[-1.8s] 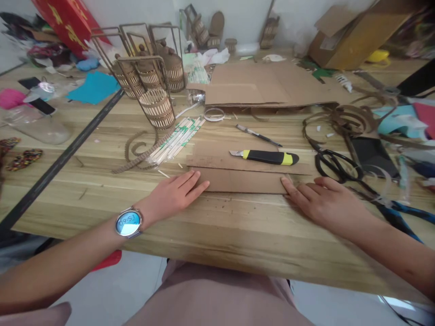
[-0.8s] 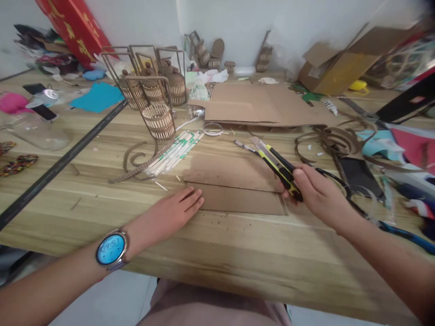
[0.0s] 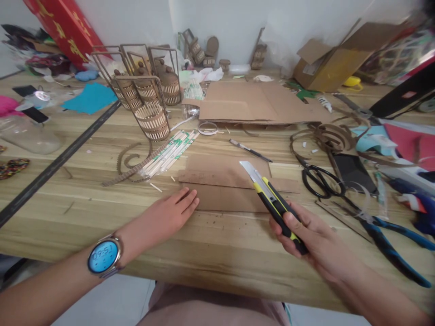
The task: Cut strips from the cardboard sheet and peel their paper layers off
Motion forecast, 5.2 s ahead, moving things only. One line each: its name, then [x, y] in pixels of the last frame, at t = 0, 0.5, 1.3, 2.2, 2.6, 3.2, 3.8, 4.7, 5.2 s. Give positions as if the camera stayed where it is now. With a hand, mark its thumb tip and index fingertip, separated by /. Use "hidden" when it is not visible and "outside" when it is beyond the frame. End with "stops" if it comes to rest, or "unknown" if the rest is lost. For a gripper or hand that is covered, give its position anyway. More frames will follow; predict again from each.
black and yellow utility knife: [276, 207] [343, 229] [330, 231] [313, 217] [307, 214] [308, 217] [309, 217] [304, 212] [302, 220]
small rectangular cardboard sheet: [228, 185] [230, 184] [229, 183] [228, 175] [227, 174] [231, 178] [231, 178] [229, 175] [229, 175]
wide cardboard strip: [235, 181] [235, 181] [245, 179] [240, 174] [240, 173] [239, 172] [240, 174] [234, 168] [235, 168]
left hand: [176, 208]/[196, 202] [198, 207]/[192, 204] [230, 212]/[248, 205] [235, 206]/[249, 197] [234, 203]/[248, 198] [236, 204]/[250, 198] [237, 205]/[251, 198] [242, 197]/[253, 188] [242, 196]/[253, 188]
right hand: [279, 211]/[276, 223] [328, 242]/[332, 217] [332, 241]/[314, 219] [313, 225]/[299, 202] [303, 220]/[296, 199] [307, 226]/[299, 203] [307, 224]/[296, 202] [302, 219]/[297, 201] [300, 225]/[295, 207]

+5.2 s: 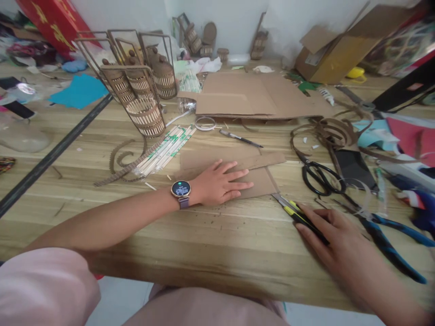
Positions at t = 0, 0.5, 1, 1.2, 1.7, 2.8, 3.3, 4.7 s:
black and yellow utility knife: [300, 217] [299, 213] [294, 218] [289, 219] [274, 217] [254, 220] [253, 224] [207, 224]
left hand: [241, 194]/[252, 185] [221, 187]/[233, 178] [222, 186]/[234, 178] [222, 186]/[234, 178] [223, 185]/[234, 177] [220, 180]/[232, 171] [216, 184]/[228, 172] [215, 179]/[230, 171]
right hand: [298, 223]/[294, 204] [298, 220]/[293, 201] [290, 223]/[288, 204] [286, 225]/[283, 204] [273, 226]/[272, 205] [251, 226]/[250, 205] [250, 230]/[250, 208] [210, 235]/[209, 213]

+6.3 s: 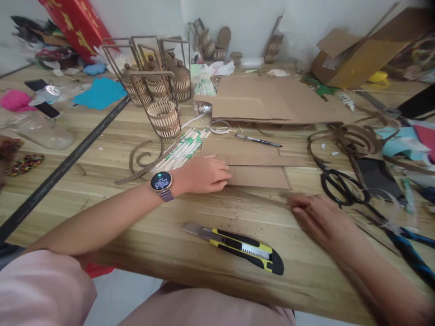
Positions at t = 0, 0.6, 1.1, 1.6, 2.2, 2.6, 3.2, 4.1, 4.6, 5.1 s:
black and yellow utility knife: [238, 247] [246, 249] [245, 227] stops
thin cardboard strip: [258, 197] [281, 207] [259, 157] [223, 141] [230, 157] [238, 156] [245, 165] [253, 165] [231, 168] [247, 166]
left hand: [226, 181]/[227, 180] [233, 256]/[235, 236] [240, 222]/[242, 213] [247, 188]/[247, 194] [253, 185]/[245, 197] [253, 187]/[244, 201] [244, 201]/[248, 200] [243, 200]/[245, 204] [244, 202]/[247, 207] [244, 203]/[250, 209]
right hand: [295, 211]/[289, 203] [339, 222]/[324, 220] [296, 195]/[288, 189] [239, 201]/[234, 186] [249, 205]/[241, 201] [248, 203]/[241, 199] [250, 200]/[246, 198] [250, 202]/[249, 199] [252, 203]/[248, 202] [254, 202]/[252, 206]

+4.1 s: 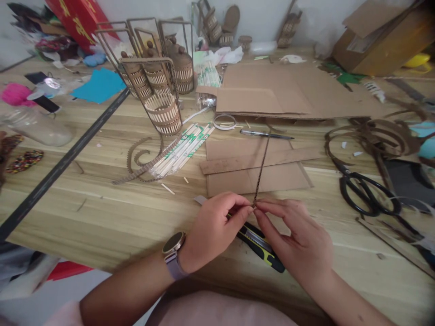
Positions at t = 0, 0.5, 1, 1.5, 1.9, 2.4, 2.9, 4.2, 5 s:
thin cardboard strip: [262, 168] [236, 170] [255, 169] [257, 173] [255, 175] [258, 175] [250, 174] [233, 170] [232, 171]
left hand: [249, 207]/[251, 212] [250, 210]/[253, 216] [250, 212]/[256, 219] [248, 215]/[253, 220] [253, 217]/[254, 209] [243, 216]/[249, 218] [244, 217]/[247, 222] [256, 219]/[252, 222] [254, 224]/[251, 230]
right hand: [257, 210]/[255, 207] [260, 212]/[255, 212] [262, 211]/[260, 217] [265, 213]/[262, 220] [263, 212]/[261, 217] [254, 215]/[253, 221] [264, 214]/[261, 221] [255, 216]/[256, 224] [261, 214]/[260, 223]

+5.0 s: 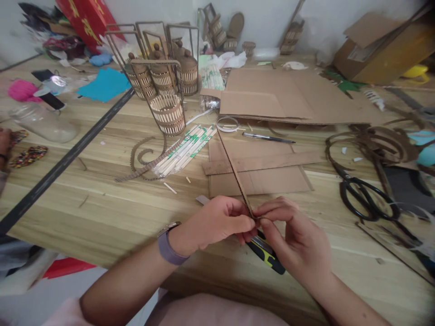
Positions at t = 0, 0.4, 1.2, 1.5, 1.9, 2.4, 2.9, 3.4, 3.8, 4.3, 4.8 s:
thin cardboard strip: [235, 172] [239, 170] [262, 166] [261, 170] [262, 173] [252, 173] [253, 174] [258, 178] [253, 174] [255, 178] [255, 168]
left hand: [255, 225]/[252, 230] [264, 221]/[249, 225] [250, 216]/[244, 228] [250, 216]/[244, 228] [246, 218]/[244, 231] [253, 209]/[253, 221] [245, 209]/[255, 194] [244, 213]/[249, 183] [243, 210]/[246, 179] stops
right hand: [263, 215]/[262, 223] [263, 219]/[259, 223] [260, 217]/[256, 223] [259, 216]/[257, 223] [261, 216]/[258, 224] [259, 212]/[257, 218] [255, 213]/[251, 218] [260, 214]/[253, 217] [255, 215]/[251, 222] [262, 216]/[257, 222] [257, 218]/[253, 227]

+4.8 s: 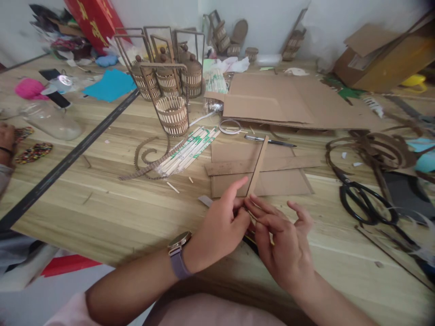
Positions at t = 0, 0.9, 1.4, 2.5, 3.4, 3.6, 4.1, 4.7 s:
thin cardboard strip: [258, 169] [260, 173] [262, 172] [261, 181] [260, 180] [274, 171] [272, 180] [265, 168]
left hand: [245, 211]/[248, 179] [248, 210]/[249, 180] [245, 214]/[250, 185] [249, 213]/[253, 181] [251, 215]/[257, 181] [248, 210]/[255, 178] [245, 216]/[256, 180] [257, 209]/[257, 221]
right hand: [259, 219]/[256, 227] [259, 216]/[252, 216] [260, 217]/[253, 217] [265, 217]/[260, 217] [266, 218]/[259, 216] [256, 221]/[253, 217] [264, 219]/[258, 218] [265, 217]/[261, 218]

